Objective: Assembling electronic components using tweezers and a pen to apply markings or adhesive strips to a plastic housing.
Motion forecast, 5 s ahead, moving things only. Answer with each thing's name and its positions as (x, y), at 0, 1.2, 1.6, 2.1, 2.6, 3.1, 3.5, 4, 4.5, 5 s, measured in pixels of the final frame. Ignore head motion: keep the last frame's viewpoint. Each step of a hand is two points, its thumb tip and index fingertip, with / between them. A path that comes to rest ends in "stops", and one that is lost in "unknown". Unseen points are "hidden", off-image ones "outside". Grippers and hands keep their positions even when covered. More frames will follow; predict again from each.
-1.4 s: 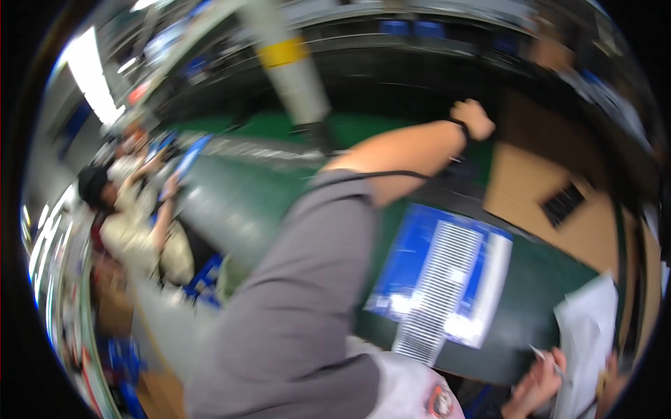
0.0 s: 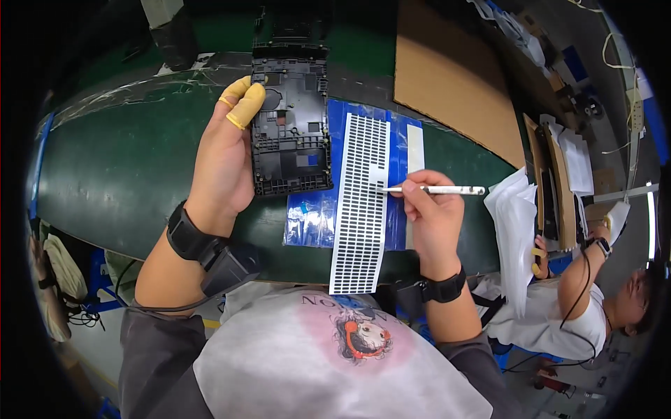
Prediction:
metal tweezers: (435, 190) (434, 191) (402, 189) (399, 189) (442, 173) (424, 172) (411, 182) (403, 173) stops
black plastic housing: (290, 110) (337, 141) (342, 149) (342, 149) (318, 114) (312, 133) (343, 155) stops
left hand: (252, 88)/(265, 76) (301, 122)/(315, 114) (309, 131)/(318, 124) (311, 134)/(318, 125) (303, 155)/(290, 89) (280, 110)/(291, 98) (314, 136)/(324, 124) (319, 142)/(329, 128) stops
right hand: (408, 183)/(411, 174) (413, 184)/(415, 166) (369, 190)/(374, 169) (366, 190)/(371, 168) (419, 166)/(422, 155) (398, 169)/(400, 159) (380, 183)/(383, 161) (373, 172)/(376, 155) stops

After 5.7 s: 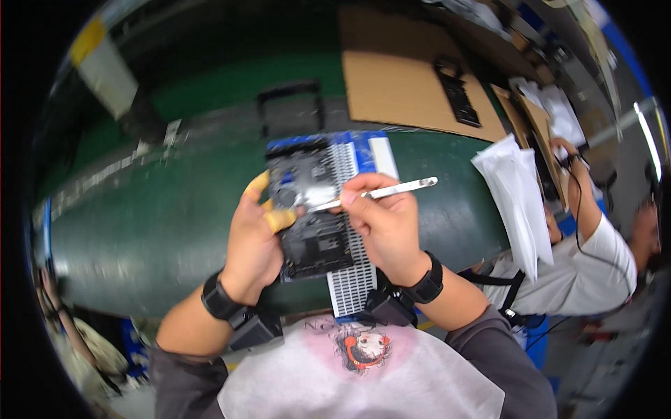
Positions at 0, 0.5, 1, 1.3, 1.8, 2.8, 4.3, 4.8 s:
metal tweezers: (377, 193) (494, 246) (485, 248) (486, 247) (424, 194) (416, 191) (394, 205) (398, 187)
black plastic housing: (304, 189) (257, 88) (239, 77) stops
black plastic housing: (457, 92) (457, 92) (456, 97) (456, 81) (344, 163) (318, 181) (325, 187) (271, 156)
left hand: (294, 214)/(284, 172) (260, 60)/(260, 60) (435, 91)/(420, 84) (427, 60)/(419, 52) (284, 139)/(297, 128) (292, 170)/(297, 158) (325, 215)/(312, 169) (249, 150)/(246, 131)
right hand: (349, 198)/(349, 187) (479, 237)/(480, 232) (468, 239)/(471, 231) (470, 240)/(473, 234) (404, 196)/(401, 194) (392, 195)/(390, 184) (366, 210)/(366, 196) (372, 192)/(372, 181)

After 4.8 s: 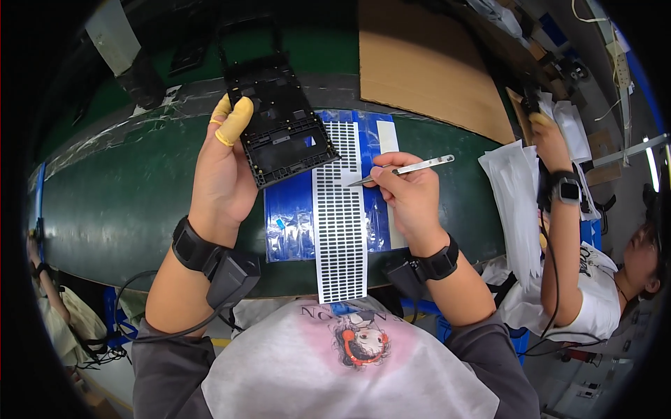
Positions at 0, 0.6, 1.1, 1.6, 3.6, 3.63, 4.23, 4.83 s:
metal tweezers: (404, 170) (417, 167) (387, 156) (386, 158) (479, 268) (476, 264) (399, 172) (412, 173)
black plastic housing: (275, 110) (302, 140) (328, 153) (328, 151) hidden hidden hidden (231, 52)
black plastic housing: (530, 105) (530, 105) (530, 105) (530, 105) (419, 81) (404, 85) (268, 148) (284, 150)
left hand: (251, 108)/(251, 89) (272, 122)/(282, 113) (293, 135)/(303, 126) (294, 136)/(304, 127) (399, 39)/(398, 30) (377, 35)/(382, 34) (224, 113)/(242, 85) (255, 111)/(274, 101)
right hand: (376, 171)/(377, 160) (391, 165)/(392, 151) (357, 156)/(358, 137) (357, 158)/(358, 139) (471, 261)/(471, 256) (469, 259)/(469, 253) (372, 172)/(373, 163) (391, 167)/(390, 155)

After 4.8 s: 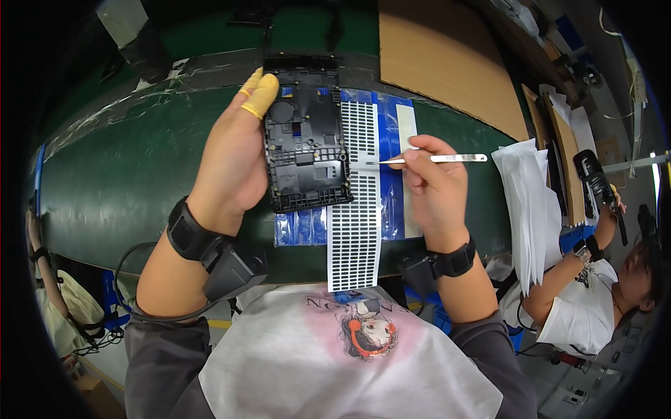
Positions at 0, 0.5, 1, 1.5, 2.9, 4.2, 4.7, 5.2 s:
metal tweezers: (432, 159) (409, 180) (410, 181) (433, 149) (407, 150) (479, 228) (466, 215) (481, 212)
black plastic housing: (305, 120) (326, 139) (323, 141) (286, 104) hidden (332, 7) hidden hidden
black plastic housing: (598, 189) (598, 189) (598, 189) (598, 189) (598, 189) (598, 189) (561, 113) (592, 260)
left hand: (273, 79)/(292, 71) (305, 99)/(325, 91) (323, 107)/(327, 81) (294, 114)/(276, 37) unknown
right hand: (412, 151)/(410, 139) (376, 179)/(378, 154) (377, 178)/(379, 155) (409, 143)/(409, 131) (381, 148)/(379, 124) (465, 220)/(468, 210) (455, 210)/(455, 202) (467, 208)/(469, 203)

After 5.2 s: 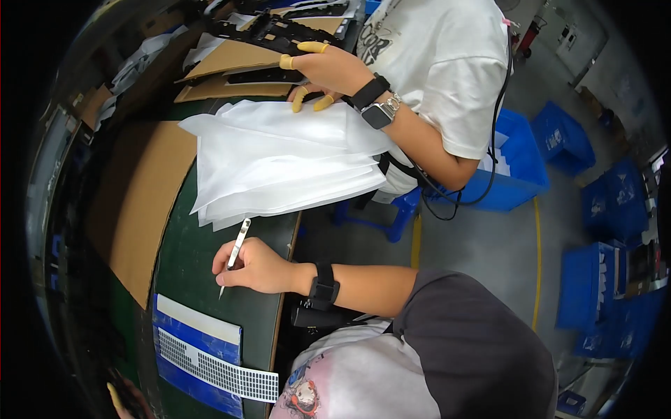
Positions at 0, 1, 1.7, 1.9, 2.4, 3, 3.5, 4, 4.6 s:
metal tweezers: (235, 255) (234, 245) (342, 267) (435, 285) hidden hidden hidden (446, 304) (432, 160)
black plastic housing: (128, 396) (157, 398) (155, 396) (158, 400) (158, 402) (155, 397) (157, 403) (161, 397) (163, 398)
left hand: (113, 387)/(110, 372) (148, 397)/(150, 384) (152, 402)/(151, 387) (148, 400)/(149, 383) (150, 405)/(151, 388) (148, 401)/(149, 386) (149, 404)/(151, 391) (156, 409)/(154, 398) (153, 397)/(153, 384)
right hand: (222, 282)/(220, 274) (220, 265)/(220, 261) (340, 299)/(360, 307) (443, 322)/(453, 323) (314, 128)/(319, 130) (229, 86)/(213, 95) (145, 163)/(133, 171) (415, 271)/(415, 268) (426, 169)/(433, 168)

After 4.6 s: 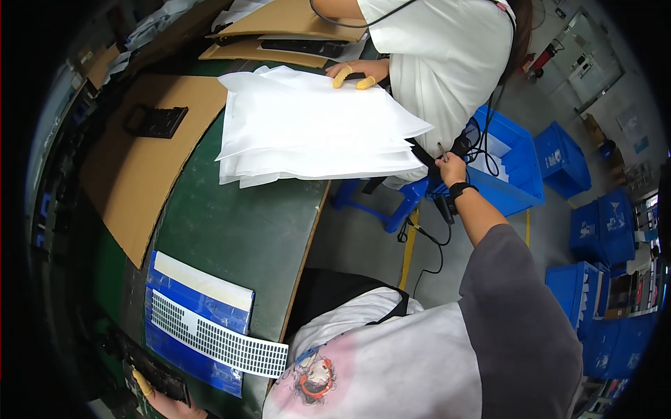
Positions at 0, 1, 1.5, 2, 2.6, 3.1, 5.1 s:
metal tweezers: (443, 153) hidden hidden hidden (450, 184) (438, 191) hidden
right hand: (437, 161)/(444, 161) (331, 92)/(308, 87) (311, 89)/(292, 97) (407, 172)/(398, 173) (452, 191)/(449, 186) (443, 196)/(439, 193) (348, 81)/(329, 68)

